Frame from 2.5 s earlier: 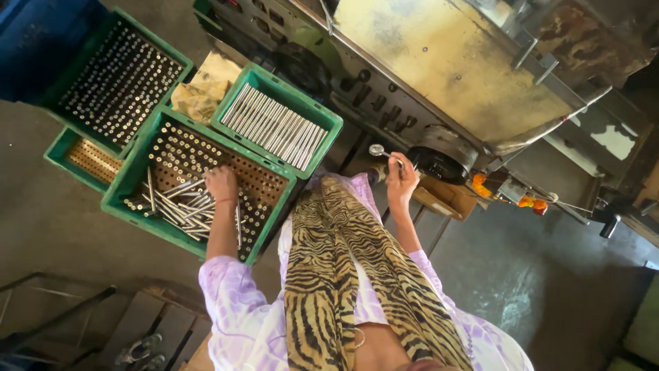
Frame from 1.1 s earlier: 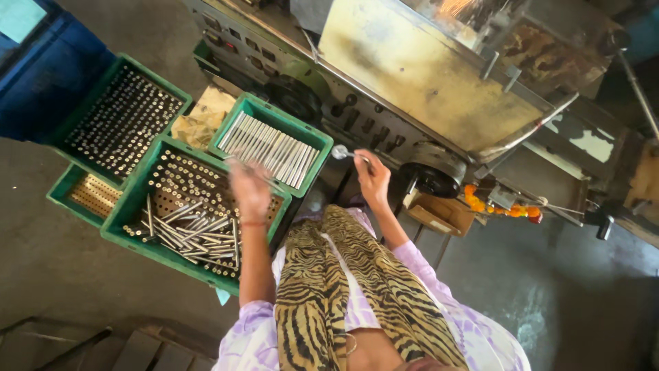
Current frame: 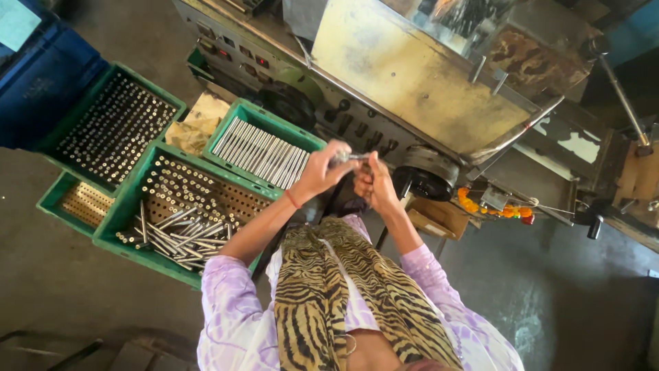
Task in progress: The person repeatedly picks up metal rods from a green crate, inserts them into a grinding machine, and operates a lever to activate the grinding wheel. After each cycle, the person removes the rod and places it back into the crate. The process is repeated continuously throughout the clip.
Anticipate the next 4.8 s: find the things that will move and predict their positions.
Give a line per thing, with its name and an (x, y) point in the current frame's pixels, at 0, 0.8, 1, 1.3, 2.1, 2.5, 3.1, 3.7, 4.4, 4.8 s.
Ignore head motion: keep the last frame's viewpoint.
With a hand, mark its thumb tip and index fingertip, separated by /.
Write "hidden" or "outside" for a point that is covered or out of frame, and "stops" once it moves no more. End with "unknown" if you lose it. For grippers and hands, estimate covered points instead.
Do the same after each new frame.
ring-shaped metal driving clamp: (343, 157) (358, 154) (360, 148) (362, 139) (449, 87) outside outside outside outside outside
steel rod: (336, 160) (354, 160) (350, 170) (346, 164) (434, 107) (469, 23) (456, 2) outside outside outside
long metal machine lever: (623, 98) (623, 98) (623, 98) (623, 98) (623, 98) (624, 89) (609, 106) (616, 99) stops
left hand: (355, 162)/(348, 151) (377, 158)/(368, 152) (378, 156)/(372, 154) (375, 144)/(373, 144) (467, 92)/(463, 88) outside outside outside outside outside
right hand: (375, 156)/(364, 172) (385, 167)/(384, 159) (381, 164)/(384, 157) (382, 171)/(383, 174) (463, 124)/(461, 126) (650, 96)/(658, 105) (641, 126)/(628, 139) (656, 121)/(640, 135) (646, 124)/(630, 141) (642, 131)/(627, 145)

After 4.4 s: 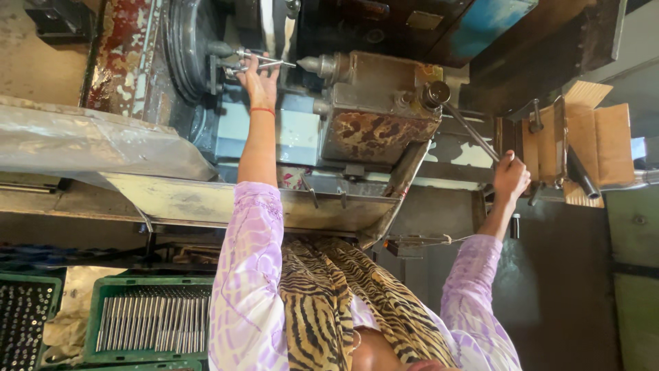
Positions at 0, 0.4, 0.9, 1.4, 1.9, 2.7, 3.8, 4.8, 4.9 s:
ring-shaped metal driving clamp: (232, 71) (231, 70) (231, 73) (247, 63) (206, 221) (117, 355) (132, 310) (247, 303) (250, 304)
steel rod: (257, 67) (258, 68) (258, 69) (274, 86) (198, 220) outside outside hidden hidden
left hand: (253, 46)/(237, 46) (250, 45)/(237, 48) (247, 44)/(234, 43) (261, 48)/(251, 54) (224, 214)/(218, 225) (121, 334)/(126, 356) (143, 338)/(144, 338) (144, 328)/(132, 311) (142, 323)/(130, 312)
right hand: (510, 146)/(504, 161) (509, 153)/(503, 164) (499, 165)/(512, 160) (419, 248)/(408, 248) (397, 250)/(392, 245) (131, 333)/(133, 337) (162, 307)/(162, 294) (265, 306)/(267, 296) (269, 306)/(271, 297)

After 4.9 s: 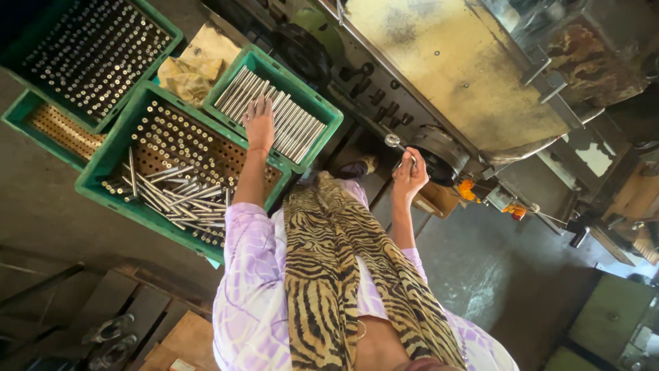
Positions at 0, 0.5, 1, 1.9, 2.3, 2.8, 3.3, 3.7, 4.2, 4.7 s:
ring-shaped metal driving clamp: (393, 141) (385, 140) (385, 143) (373, 143) (365, 147) (362, 150) (349, 134) (380, 141) (374, 167) (382, 142)
steel rod: hidden hidden hidden hidden hidden (229, 203) (325, 164) (364, 149) (370, 168) (356, 169)
left hand: (274, 107)/(270, 91) (309, 141)/(313, 125) (321, 130)/(324, 110) (247, 182)/(246, 183) (229, 172)/(228, 173) (242, 197)/(232, 198) (337, 148)/(339, 132) (368, 157)/(376, 132) (380, 181)/(378, 168) (397, 151)/(392, 149)
right hand: (406, 153)/(406, 149) (398, 149)/(399, 145) (397, 152)/(398, 148) (386, 152)/(385, 146) (378, 156)/(378, 150) (374, 160)/(375, 153) (371, 146)/(367, 137) (402, 153)/(395, 145) (399, 161)/(388, 168) (396, 161)/(402, 160)

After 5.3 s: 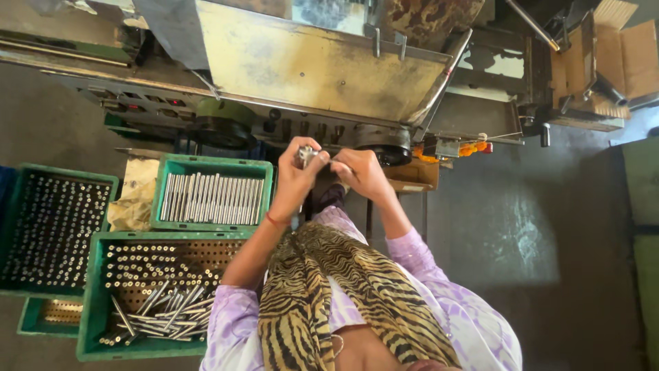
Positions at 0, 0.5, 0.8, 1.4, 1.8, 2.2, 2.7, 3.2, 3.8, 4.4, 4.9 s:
ring-shaped metal driving clamp: hidden hidden hidden outside outside outside outside outside outside outside (265, 93)
ring-shaped metal driving clamp: (307, 154) (328, 120) (348, 76) outside outside outside outside outside outside outside hidden
steel rod: hidden hidden hidden outside outside outside outside outside outside outside (269, 89)
steel rod: (304, 177) (322, 154) (338, 106) outside outside outside outside outside outside stops
long metal machine lever: (532, 23) (532, 23) (532, 23) (530, 4) (516, 13) (520, 6) stops
left hand: (324, 154)/(316, 150) (345, 124)/(338, 123) (365, 84)/(358, 85) outside outside outside outside outside outside outside (279, 85)/(268, 96)
right hand: (334, 168)/(337, 169) (361, 153)/(380, 150) (376, 108)/(387, 116) outside/(562, 12) (551, 20)/(544, 42) (559, 15)/(551, 35) (559, 16)/(551, 35) (560, 17)/(552, 37) (552, 27)/(548, 44) (459, 139)/(453, 140) (409, 132)/(406, 132)

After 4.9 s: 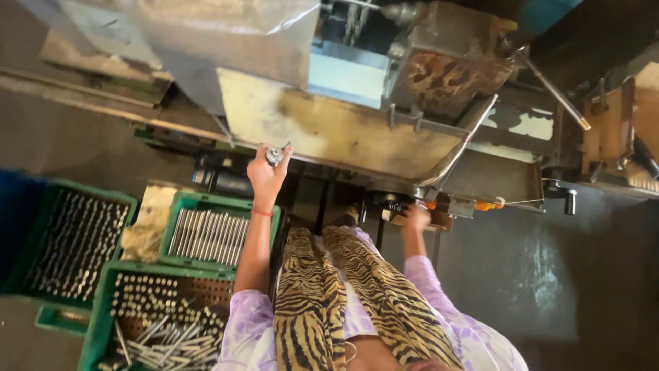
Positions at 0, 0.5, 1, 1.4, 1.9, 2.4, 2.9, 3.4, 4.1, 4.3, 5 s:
ring-shaped metal driving clamp: (274, 156) (213, 224) (209, 240) (214, 213) (277, 209) (294, 222) (283, 227) (238, 241) (274, 248) (258, 237) (274, 259)
steel rod: (278, 153) (216, 223) (215, 234) (234, 224) (175, 232) stops
steel rod: hidden hidden hidden hidden hidden hidden (168, 328) (250, 269) (262, 268) (256, 273) (271, 279)
left hand: (287, 150)/(276, 159) (223, 209)/(227, 221) (215, 216)/(220, 236) (233, 220)/(237, 227) (183, 251)/(176, 248) (203, 319)/(196, 312) (174, 321)/(168, 325) (243, 250)/(238, 233) (279, 265)/(268, 254) (274, 242)/(269, 242) (293, 259)/(284, 256)
right hand: (420, 193)/(417, 192) (245, 204)/(247, 216) (234, 223)/(227, 222) (232, 207)/(231, 203) (299, 209)/(300, 203) (311, 221)/(313, 215) (298, 226)/(299, 220) (267, 232)/(263, 225) (304, 222)/(309, 238) (297, 238)/(303, 236) (306, 259)/(304, 246)

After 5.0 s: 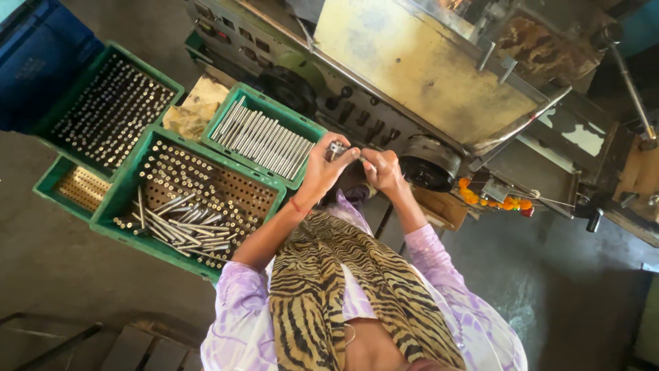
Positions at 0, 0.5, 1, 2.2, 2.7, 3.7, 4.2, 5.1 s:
ring-shaped metal driving clamp: (337, 149) (333, 136) (338, 122) (362, 133) (370, 106) (441, 90) (541, 36) outside
steel rod: (329, 165) (321, 169) (331, 156) (344, 162) (358, 138) (428, 107) (507, 56) outside
long metal machine lever: (633, 91) (633, 91) (633, 91) (633, 91) (633, 91) (633, 91) (633, 91) (610, 99)
left hand: (357, 152)/(349, 147) (350, 140)/(346, 139) (352, 125)/(349, 126) (375, 135)/(372, 132) (383, 109)/(379, 110) (463, 97)/(455, 92) (555, 42)/(548, 46) outside
right hand: (363, 162)/(362, 153) (356, 159)/(356, 162) (367, 161)/(367, 158) (376, 150)/(368, 164) (396, 134)/(398, 130) (461, 109)/(457, 102) (534, 73)/(526, 80) (651, 114)/(633, 136)

